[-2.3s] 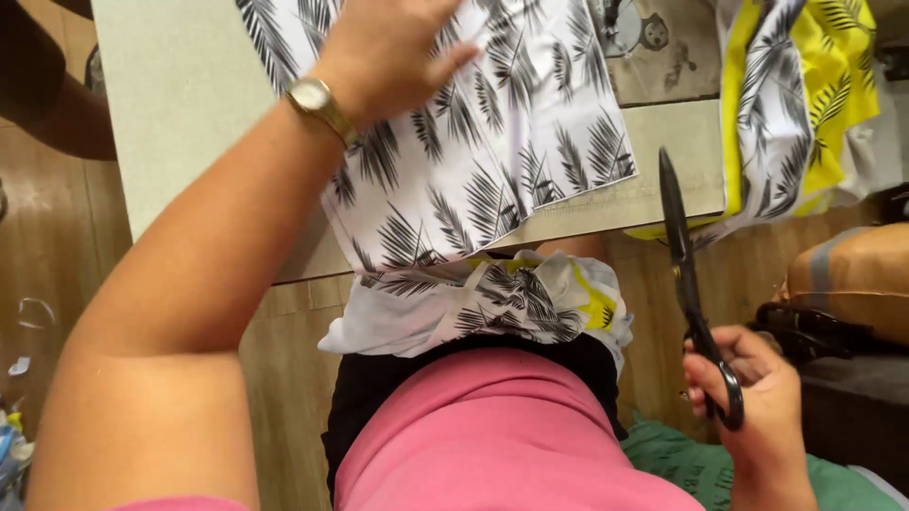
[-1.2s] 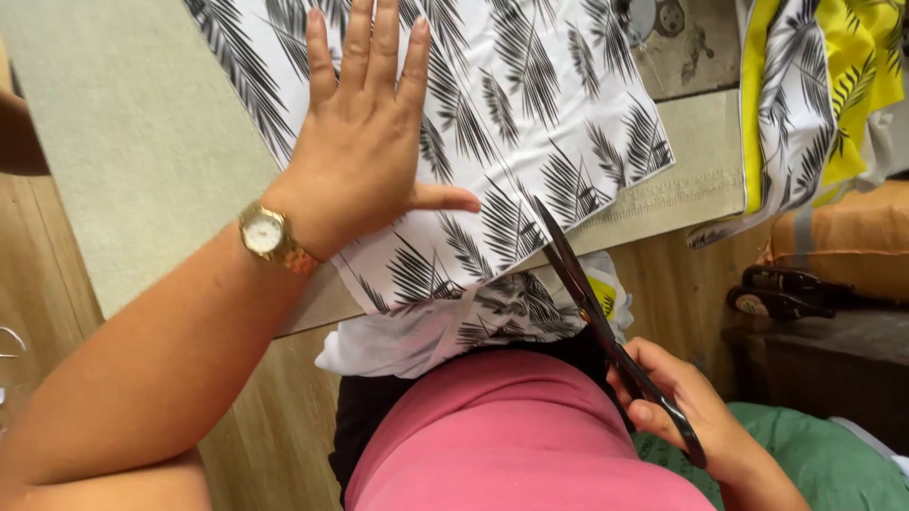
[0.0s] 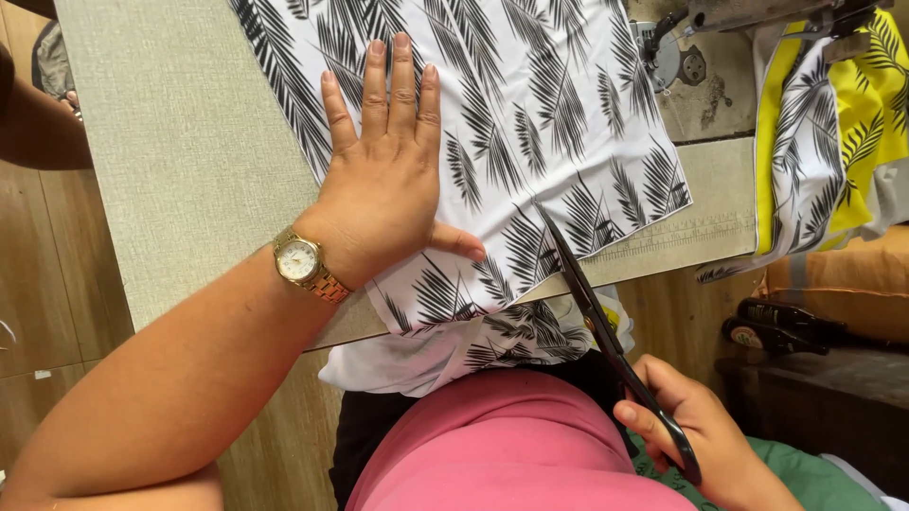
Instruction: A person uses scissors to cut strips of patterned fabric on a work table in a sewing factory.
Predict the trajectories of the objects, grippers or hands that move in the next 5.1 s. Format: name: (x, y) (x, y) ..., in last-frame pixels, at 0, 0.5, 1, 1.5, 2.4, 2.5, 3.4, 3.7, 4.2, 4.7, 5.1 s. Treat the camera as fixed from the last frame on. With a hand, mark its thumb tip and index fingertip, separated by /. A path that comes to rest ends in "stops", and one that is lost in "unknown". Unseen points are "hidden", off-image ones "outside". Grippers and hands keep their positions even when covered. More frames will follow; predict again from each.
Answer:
black tailor's scissors: (602, 329) (590, 299) (612, 310) (604, 280) (569, 236) (563, 225) (539, 163) (514, 115) (496, 76) (477, 43) (464, 12)
white palm-print fabric piece: (476, 149) (472, 146) (463, 125) (455, 130) (459, 138) (459, 141) (461, 151) (456, 148) stops
left hand: (490, 264)/(430, 67) (489, 267)/(429, 67) (532, 278)/(498, 292) (505, 347)/(581, 268) (508, 338)/(579, 280) (508, 339)/(579, 281) (516, 333)/(583, 279) stops
right hand: (619, 404)/(643, 410) (604, 372)/(615, 371) (666, 390)/(636, 388) (659, 354)/(638, 363) (595, 302)/(598, 320) (590, 289)/(593, 306) (556, 220)/(591, 241) (534, 156)/(551, 208) (513, 108)/(534, 167) (485, 64)/(507, 124) (462, 30)/(499, 77)

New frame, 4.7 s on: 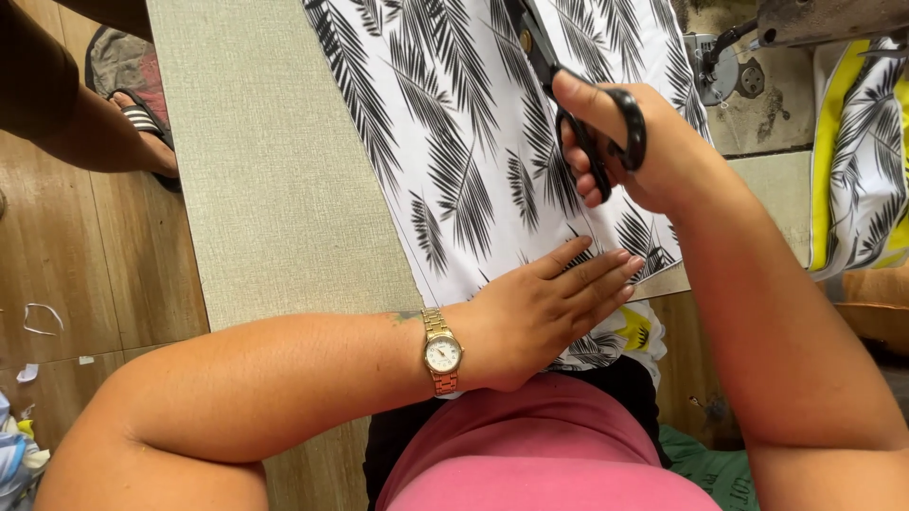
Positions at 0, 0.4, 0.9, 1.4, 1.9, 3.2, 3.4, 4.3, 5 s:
black tailor's scissors: (543, 60) (531, 28) (597, 43) (612, 248) (598, 232) (547, 120) (534, 97) (528, 58) (518, 31)
white palm-print fabric piece: (508, 163) (509, 159) (518, 132) (503, 174) (488, 159) (471, 146) (467, 143) (466, 135) (463, 133)
left hand: (559, 343)/(635, 292) (565, 343)/(634, 292) (595, 258)/(618, 167) (623, 467)/(656, 375) (588, 335)/(651, 247) (603, 322)/(647, 250) (598, 319)/(652, 248) (609, 279)/(623, 207) (598, 271)/(608, 180)
right hand: (550, 81)/(566, 139) (528, 47)/(560, 93) (555, 7)/(584, 76) (624, 285)/(642, 305) (606, 283)/(599, 291) (547, 153)/(573, 206) (533, 126)/(560, 186) (522, 87)/(557, 138) (497, 48)/(535, 124)

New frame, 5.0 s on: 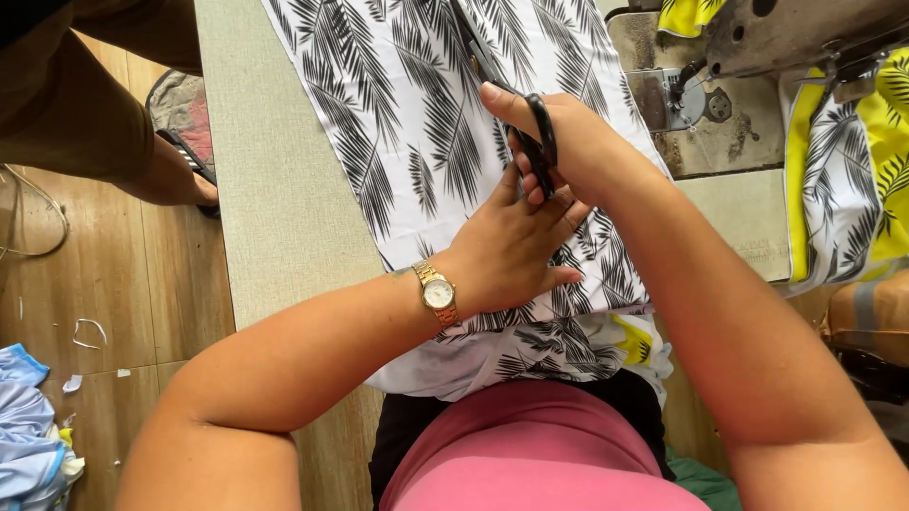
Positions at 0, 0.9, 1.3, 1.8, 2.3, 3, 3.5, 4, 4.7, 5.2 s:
black tailor's scissors: (490, 74) (484, 27) (510, 2) (570, 19) (622, 27) stops
white palm-print fabric piece: (462, 159) (450, 142) (456, 142) (489, 206) (598, 271) outside outside (866, 215) outside outside
white palm-print fabric piece with plain border: (504, 355) (504, 355) (504, 355) (504, 355) (504, 355) (504, 355) (504, 355) (504, 355) (592, 385) (583, 436)
left hand: (585, 281)/(591, 198) (580, 280)/(595, 192) (510, 180)/(567, 117) (353, 183)/(374, 166) (424, 203)/(441, 185) (648, 157)/(687, 153) (626, 153)/(639, 153) (623, 157)/(640, 149) (533, 383)/(534, 389) unknown
right hand: (480, 87)/(516, 149) (462, 31)/(499, 85) (486, 24)/(515, 51) (539, 68)/(581, 75) (545, 122)/(546, 79) outside unknown

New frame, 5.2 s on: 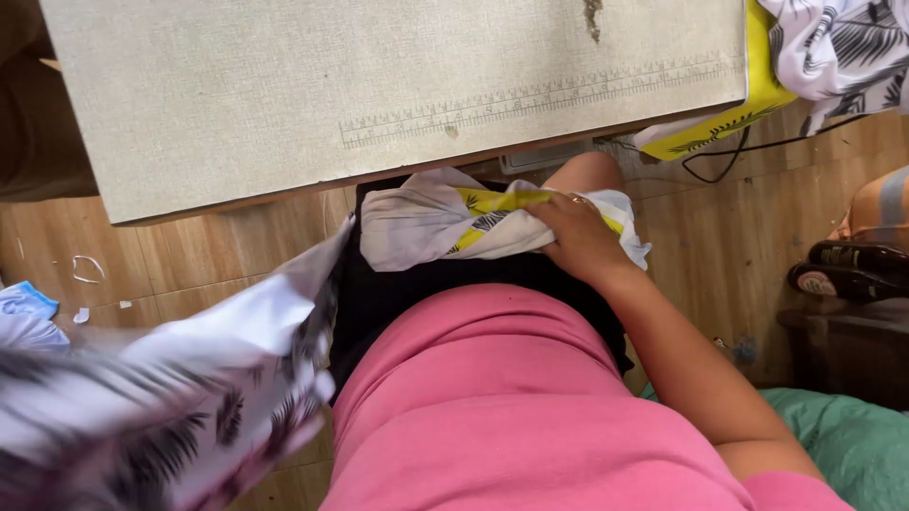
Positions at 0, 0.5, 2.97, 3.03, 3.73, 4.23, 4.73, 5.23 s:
black tailor's scissors: outside outside outside outside (596, 14) (609, 3) outside outside
white palm-print fabric piece with plain border: (372, 241) (57, 221) (303, 95) (300, 90) (298, 72) (296, 57) (322, 23) outside
right hand: (534, 248)/(526, 208) (524, 286)/(510, 253) outside outside (618, 142)/(637, 101) (621, 138)/(645, 101) (625, 141)/(648, 97) (617, 133)/(640, 94)

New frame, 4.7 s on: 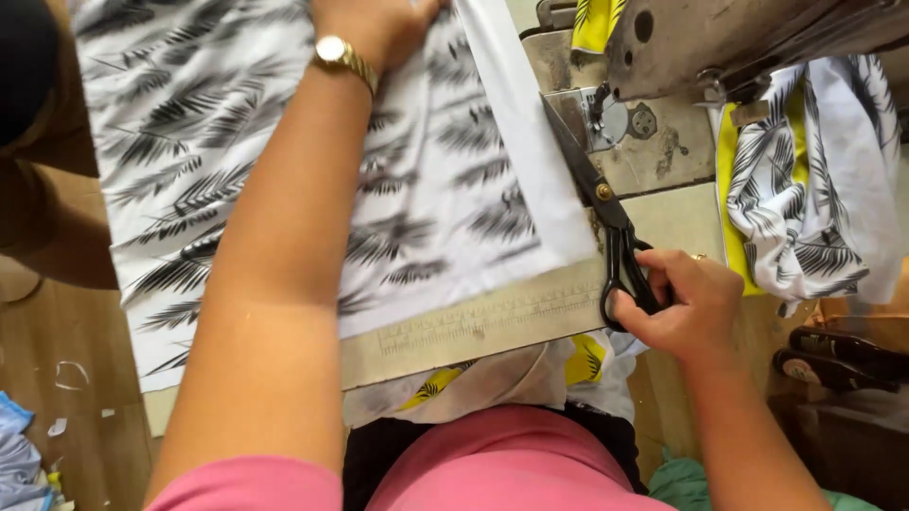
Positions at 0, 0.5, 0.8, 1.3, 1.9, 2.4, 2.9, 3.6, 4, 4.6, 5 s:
black tailor's scissors: (608, 207) (602, 205) (611, 223) (700, 352) (682, 375) (617, 421) (592, 399) (592, 382) (595, 381) (572, 341) (570, 334)
white palm-print fabric piece with plain border: (341, 170) (315, 164) (332, 237) (333, 233) (331, 258) (330, 258) (328, 262) (329, 262) (326, 263) (322, 257) (321, 256)
left hand: (461, 45)/(427, 14) (443, 150)/(447, 91) (476, 342)/(493, 263) (370, 171)/(326, 90) (517, 296)/(523, 223) (476, 248)/(438, 151) (484, 275)/(438, 153) stops
right hand: (621, 293)/(639, 259) (615, 291)/(633, 260) (631, 316)/(645, 293) (751, 448)/(736, 423) (744, 470)/(679, 417) outside/(628, 489) (621, 495)/(615, 477) (618, 469)/(622, 468) (618, 468)/(645, 474) (586, 418)/(598, 418) (587, 410)/(608, 419)

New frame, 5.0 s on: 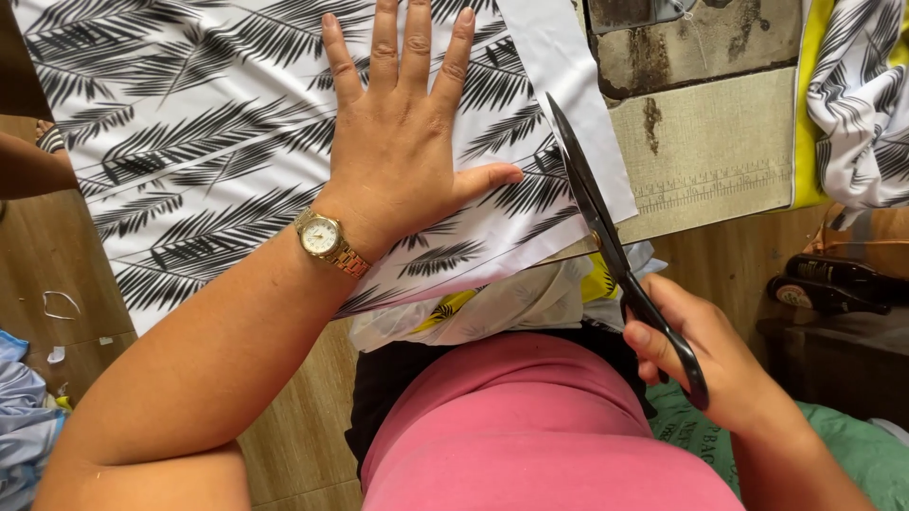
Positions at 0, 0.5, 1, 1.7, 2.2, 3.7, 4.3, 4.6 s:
black tailor's scissors: (609, 247) (610, 230) (612, 199) (589, 161) (575, 108) outside outside outside
white palm-print fabric piece with plain border: (327, 149) (325, 144) (322, 120) (319, 119) (313, 112) (314, 96) (311, 84) (309, 82)
left hand: (526, 179)/(468, 10) (550, 191)/(541, 143) (527, 286)/(602, 205) (530, 277)/(600, 212) (534, 280)/(601, 212) (540, 246)/(604, 226) stops
right hand: (627, 326)/(645, 336) (632, 302)/(658, 333) (632, 263)/(654, 288) (607, 225)/(623, 247) (588, 169)/(623, 198) outside/(535, 30) outside outside

